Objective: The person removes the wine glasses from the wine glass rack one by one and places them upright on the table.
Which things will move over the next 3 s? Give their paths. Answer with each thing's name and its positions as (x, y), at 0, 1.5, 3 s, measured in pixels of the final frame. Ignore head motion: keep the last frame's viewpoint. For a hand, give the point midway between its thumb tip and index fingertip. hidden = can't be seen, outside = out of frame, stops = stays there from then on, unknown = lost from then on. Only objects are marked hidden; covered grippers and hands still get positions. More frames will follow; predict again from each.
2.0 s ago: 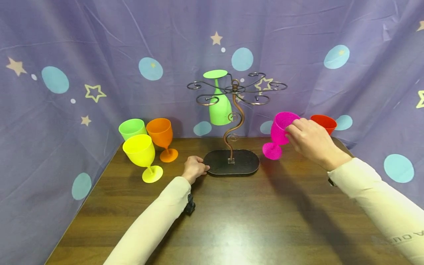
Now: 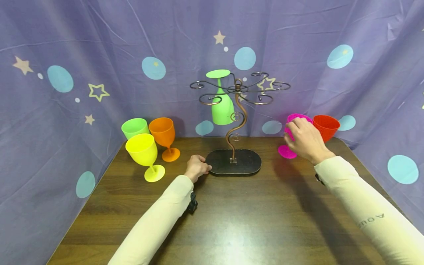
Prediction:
green plastic wine glass: (223, 104) (223, 104) (206, 108)
left hand: (203, 165) (185, 75) (191, 73)
right hand: (283, 131) (252, 161) (250, 161)

